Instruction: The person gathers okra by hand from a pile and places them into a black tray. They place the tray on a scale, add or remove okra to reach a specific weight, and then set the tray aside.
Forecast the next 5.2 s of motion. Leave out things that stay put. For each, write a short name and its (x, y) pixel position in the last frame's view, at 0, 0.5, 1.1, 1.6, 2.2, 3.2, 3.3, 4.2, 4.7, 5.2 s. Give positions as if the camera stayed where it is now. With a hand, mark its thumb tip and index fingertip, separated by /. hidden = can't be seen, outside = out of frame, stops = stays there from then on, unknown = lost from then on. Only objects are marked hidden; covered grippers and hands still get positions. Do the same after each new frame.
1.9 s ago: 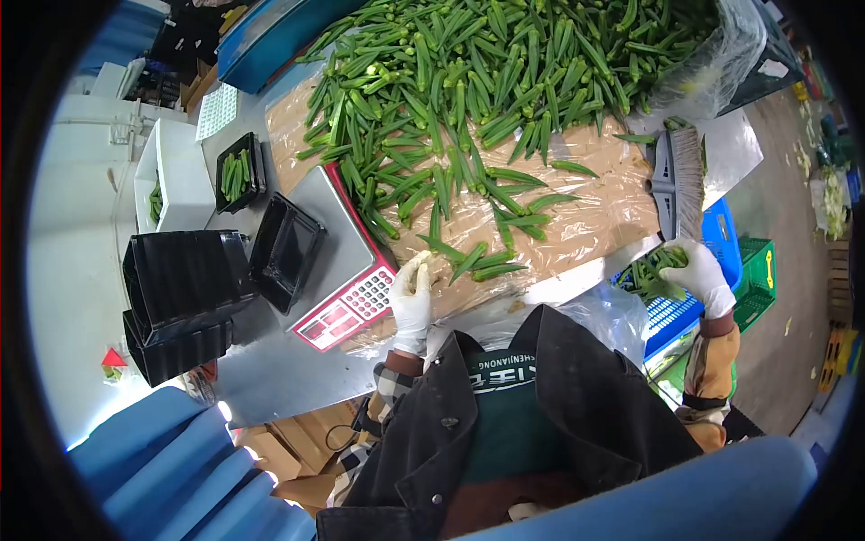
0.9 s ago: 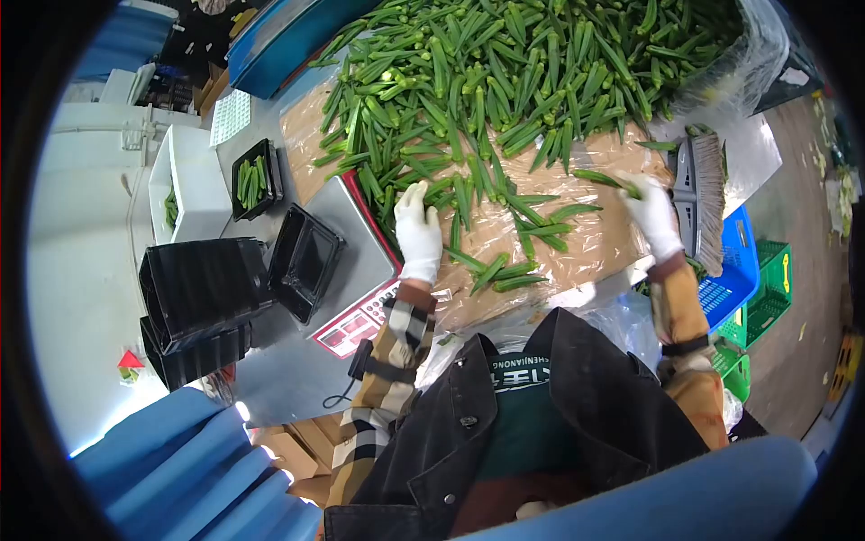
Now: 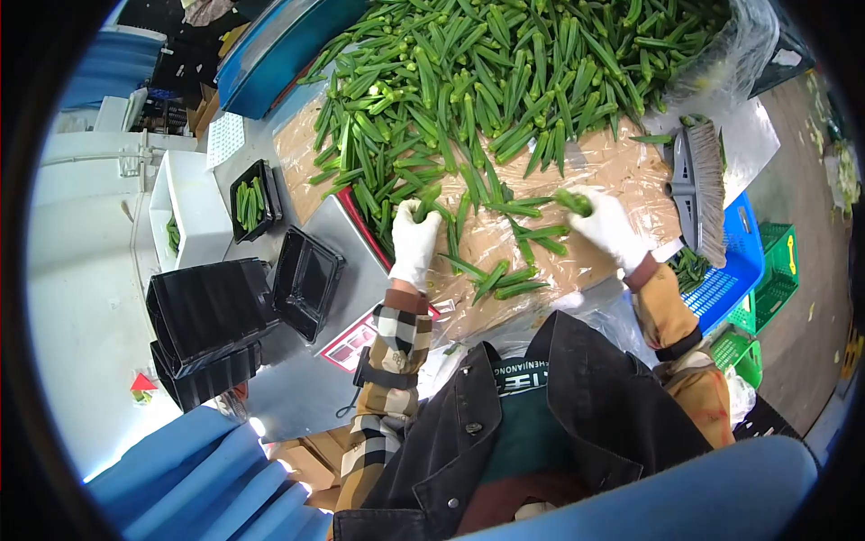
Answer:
bunch of okra: (573, 203) (543, 196) (569, 207) (525, 228) (508, 270) (304, 279) stops
bunch of okra: (426, 206) (449, 228) (464, 195) (501, 260) (427, 272) hidden hidden hidden hidden hidden
okra pod: hidden hidden hidden hidden hidden hidden hidden (292, 303) (274, 336) (418, 285)
okra pod: hidden hidden hidden hidden (517, 238) (517, 238) (517, 238) (504, 243) (445, 254) (411, 289)
left hand: (437, 212)/(428, 205) (456, 240)/(438, 234) (466, 213)/(451, 198) (499, 273)/(483, 252) (434, 273)/(445, 264) (281, 309)/(277, 275) (278, 313)/(275, 280) (304, 307)/(298, 309) (286, 366)/(287, 360) (399, 355)/(392, 344)
right hand: (567, 216)/(567, 196) (543, 210)/(548, 191) (563, 223)/(566, 203) (540, 245)/(545, 220) (516, 291)/(513, 265) (291, 315)/(284, 296) (311, 303)/(308, 284) (516, 266)/(511, 259) (455, 274)/(455, 255) (406, 311)/(403, 303)

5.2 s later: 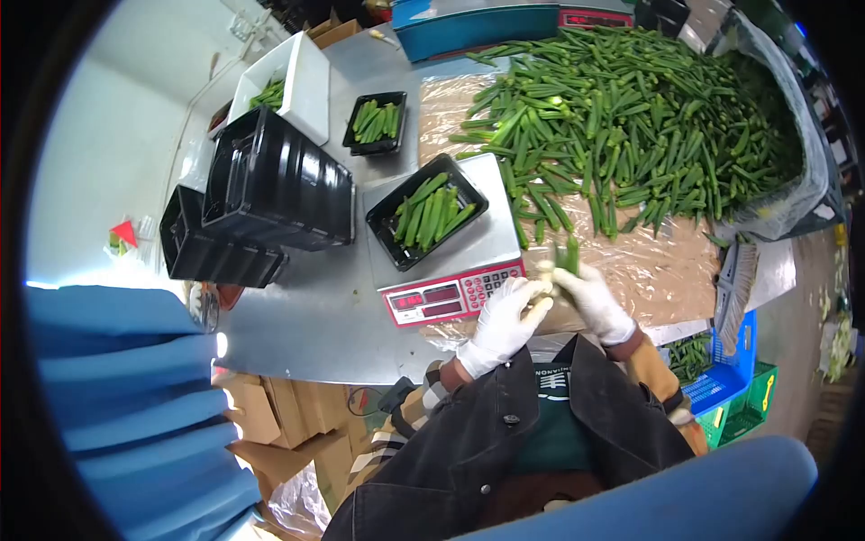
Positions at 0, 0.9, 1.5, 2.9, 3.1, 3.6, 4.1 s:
black plastic tray: (427, 212) (427, 212) (427, 212) (452, 75) outside stops
bunch of okra: (430, 214) (430, 214) (430, 214) (449, 96) stops
left hand: (544, 302)/(541, 291) (400, 274)/(398, 263) (366, 284)/(363, 272) (428, 114)/(429, 118) (425, 110)/(424, 111) (245, 157)/(250, 178) (237, 166)/(228, 164)
right hand: (553, 271)/(542, 266) (606, 227)/(615, 218) (492, 204)/(489, 172) (589, 274)/(587, 276) stops

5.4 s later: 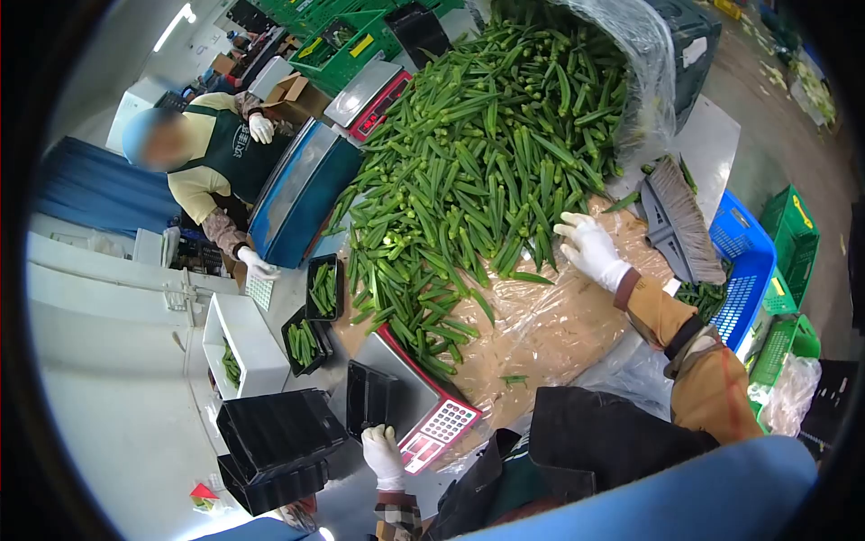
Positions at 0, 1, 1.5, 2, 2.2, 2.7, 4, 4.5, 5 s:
black plastic tray: (374, 402) hidden hidden hidden (284, 391) (392, 395) stops
left hand: (389, 429)/(384, 427) (232, 462)/(227, 461) unknown
right hand: (566, 248)/(560, 227) (536, 321)/(530, 312) unknown

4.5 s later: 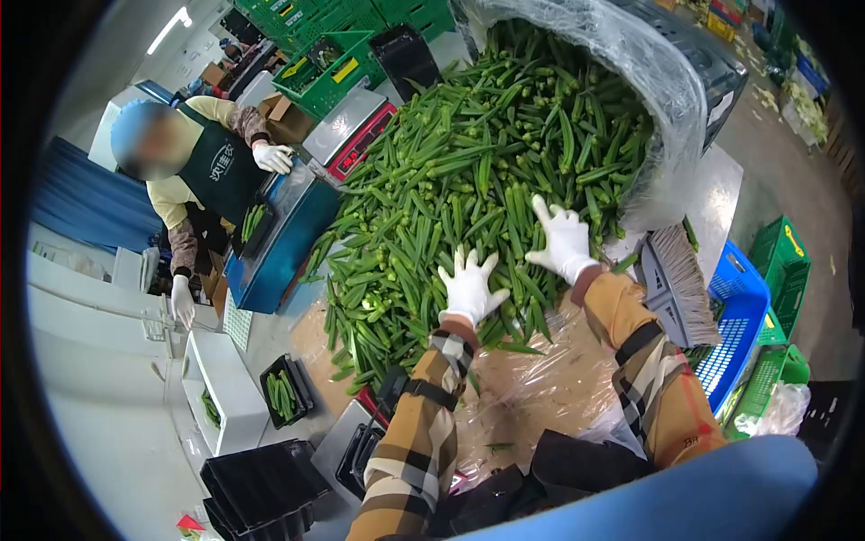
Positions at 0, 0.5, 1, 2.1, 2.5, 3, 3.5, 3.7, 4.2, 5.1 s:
bunch of okra: hidden hidden hidden hidden (536, 392) (536, 392) (536, 392) (536, 392) (536, 392) (564, 412)
left hand: (506, 296)/(493, 255) (514, 397)/(500, 359) (513, 451)/(475, 429) (496, 486)/(475, 468) (499, 487)/(491, 469) (500, 484)/(487, 467) (496, 484)/(486, 472) (483, 487)/(475, 476) (456, 441)/(436, 423) (496, 429)/(485, 420)
right hand: (535, 258)/(539, 201) (544, 365)/(511, 345) (573, 350)/(558, 312) (520, 415)/(507, 401) (453, 428)/(447, 416) (672, 389)/(677, 372) (512, 359)/(492, 353) (518, 369)/(507, 360) (580, 404)/(575, 384) (580, 414)/(573, 400)

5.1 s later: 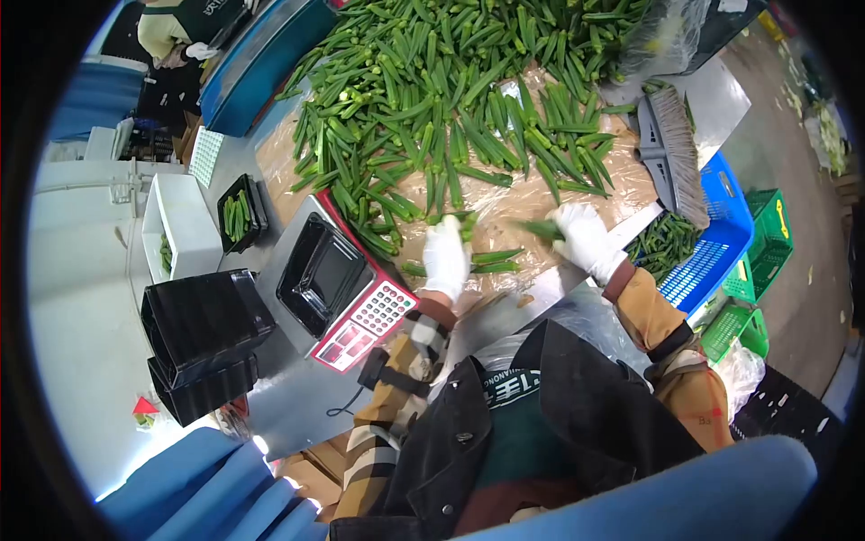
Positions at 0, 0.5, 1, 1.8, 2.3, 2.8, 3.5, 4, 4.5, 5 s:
black plastic tray: (323, 275) (323, 275) (323, 275) (323, 275) (323, 275) (323, 275) (323, 275) (323, 275) (292, 224) (237, 206)
bunch of okra: (543, 230) (581, 161) (580, 197) (532, 150) (514, 224) (416, 259) (316, 276) (316, 276) (289, 229) (235, 206)
bunch of okra: (462, 227) (503, 257) (509, 262) (456, 211) (460, 234) hidden hidden hidden hidden hidden
okra pod: hidden hidden hidden hidden hidden (505, 256) (503, 265) (521, 246) (528, 236) (540, 227)
left hand: (463, 242)/(453, 227) (490, 261)/(492, 246) (495, 270)/(496, 254) (446, 216)/(447, 210) (466, 219)/(472, 208) (360, 229)/(387, 217) (214, 325)/(231, 306) (244, 340)/(254, 327) (273, 271)/(275, 266) (220, 231)/(221, 232)
right hand: (561, 237)/(556, 217) (582, 166)/(589, 143) (589, 204)/(592, 171) (542, 160)/(545, 134) (509, 224)/(499, 212) (411, 242)/(395, 245) (522, 229)/(517, 223) (530, 250)/(542, 255) (537, 251)/(543, 251) (544, 247)/(544, 241)

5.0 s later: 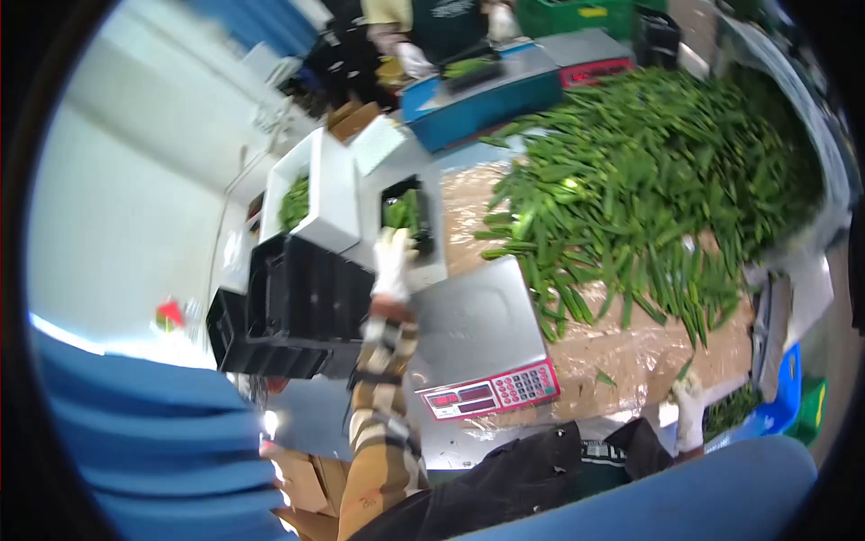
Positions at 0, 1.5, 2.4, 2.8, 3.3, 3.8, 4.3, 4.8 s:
bunch of okra: hidden hidden hidden hidden (585, 313) (589, 324) (625, 353) (669, 360)
bunch of okra: hidden hidden hidden hidden hidden (695, 350) (696, 348) (710, 333)
left hand: (401, 232)/(399, 234) (619, 252)/(618, 225) (606, 339)/(609, 325) (643, 322)/(643, 303) (591, 318)/(590, 308) (600, 337)/(595, 323) (628, 357)/(632, 332) (657, 357)/(673, 338)
right hand: (675, 384)/(676, 379) (722, 281)/(728, 262) (714, 353)/(713, 337) (700, 332)/(703, 320) (651, 288)/(651, 288) (734, 391)/(732, 392) (694, 364)/(699, 350) (704, 352)/(714, 334)

